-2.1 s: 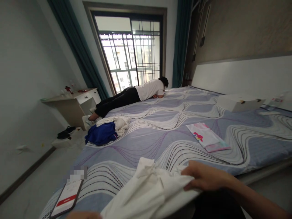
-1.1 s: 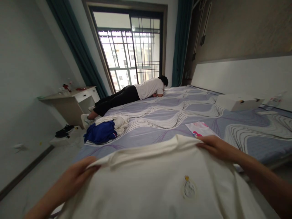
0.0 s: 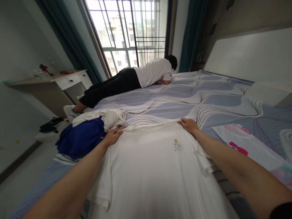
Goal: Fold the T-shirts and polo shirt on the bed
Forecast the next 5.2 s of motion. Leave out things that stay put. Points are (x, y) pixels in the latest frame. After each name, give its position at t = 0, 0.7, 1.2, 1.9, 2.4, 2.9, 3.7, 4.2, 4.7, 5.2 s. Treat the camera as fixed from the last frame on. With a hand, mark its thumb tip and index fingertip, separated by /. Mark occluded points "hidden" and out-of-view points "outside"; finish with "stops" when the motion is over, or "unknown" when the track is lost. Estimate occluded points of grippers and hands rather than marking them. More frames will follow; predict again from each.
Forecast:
white T-shirt with small chest logo: (155, 176) (161, 177) (163, 210) outside outside outside (161, 186) (159, 170) (162, 170) (165, 189)
left hand: (125, 131)/(125, 127) (146, 139)/(147, 131) (122, 214)/(118, 189) outside unknown
right hand: (178, 121)/(181, 123) (174, 128)/(173, 122) (194, 181)/(190, 163) outside outside outside (180, 137)/(181, 129) (178, 117)/(179, 118) (177, 119)/(181, 115) (203, 135)/(211, 132)

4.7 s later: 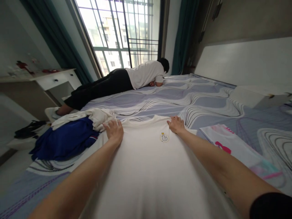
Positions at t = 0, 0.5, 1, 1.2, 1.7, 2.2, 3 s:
white T-shirt with small chest logo: (153, 173) (155, 194) (156, 192) (155, 191) (156, 200) (155, 199) (147, 207)
left hand: (119, 127)/(120, 122) (129, 177)/(128, 161) stops
right hand: (168, 121)/(172, 117) (192, 136)/(199, 133) (200, 128)/(203, 126) (204, 127)/(208, 126) (169, 129)/(169, 127) (183, 152)/(177, 149) (168, 158)/(169, 145)

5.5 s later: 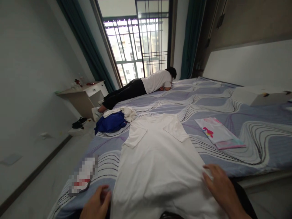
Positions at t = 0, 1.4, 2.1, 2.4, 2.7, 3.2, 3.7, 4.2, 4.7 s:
white T-shirt with small chest logo: (160, 164) (155, 157) (154, 159) (159, 154) (161, 153) (160, 153) (156, 153) (155, 151) (160, 153)
right hand: (203, 173)/(201, 168) (133, 128)/(136, 126) (145, 127)/(144, 124) (140, 140)/(141, 134) (139, 143)/(140, 141) (139, 143)/(140, 141) (165, 129)/(167, 127) (164, 126)/(165, 127) (177, 121)/(178, 117)

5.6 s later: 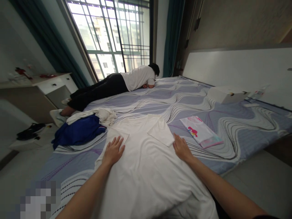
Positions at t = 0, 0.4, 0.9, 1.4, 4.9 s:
white T-shirt with small chest logo: (148, 167) (147, 174) (146, 171) (148, 175) (147, 195)
left hand: (123, 145)/(123, 138) (113, 172)/(110, 161) (102, 161)/(103, 155) (107, 161)/(112, 154) (35, 201)/(36, 201)
right hand: (175, 144)/(173, 135) (193, 179)/(195, 165) (195, 179)/(193, 169) (196, 179)/(193, 169) (212, 146)/(207, 147)

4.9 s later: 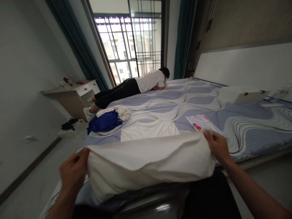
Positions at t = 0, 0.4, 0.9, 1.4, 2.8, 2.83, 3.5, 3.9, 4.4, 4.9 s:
white T-shirt with small chest logo: (151, 159) (152, 156) (151, 156) (151, 156) (148, 156) (149, 156) (150, 153) (148, 159) (150, 159) (149, 154)
left hand: (88, 151)/(87, 153) (116, 142)/(116, 146) (116, 141)/(116, 145) (116, 141)/(116, 145) (112, 161)/(107, 168) (112, 165)/(107, 172) (104, 177)/(105, 182) unknown
right hand: (204, 133)/(203, 135) (183, 132)/(183, 136) (182, 134)/(180, 133) (183, 133)/(182, 132) (193, 160)/(198, 160) (195, 161)/(199, 162) (209, 157)/(209, 158) (198, 153)/(200, 156) (182, 138)/(182, 136) (181, 127)/(183, 130)

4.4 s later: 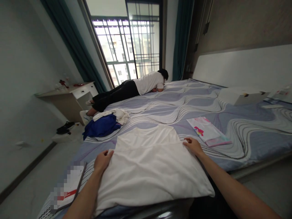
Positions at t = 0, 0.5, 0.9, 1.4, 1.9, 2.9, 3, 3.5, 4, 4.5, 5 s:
white T-shirt with small chest logo: (151, 167) (149, 161) (149, 157) (147, 153) (146, 152) (149, 152) (149, 152) (150, 154) (151, 163) (149, 164) (150, 166)
left hand: (114, 151)/(111, 153) (111, 140)/(108, 142) (114, 132)/(111, 134) (111, 142)/(110, 144) (111, 170)/(106, 171) (99, 173)/(102, 173) (103, 174)/(104, 174) (103, 176)/(103, 182) (102, 187)/(101, 193) (111, 181)/(103, 187) (104, 183)/(99, 194)
right hand: (184, 142)/(184, 140) (183, 130)/(184, 134) (177, 123)/(179, 126) (182, 130)/(183, 132) (192, 155)/(192, 157) (200, 155)/(198, 159) (200, 155)/(200, 160) (200, 157)/(199, 161) (202, 160)/(203, 165) (192, 160)/(193, 161) (192, 158)/(191, 156)

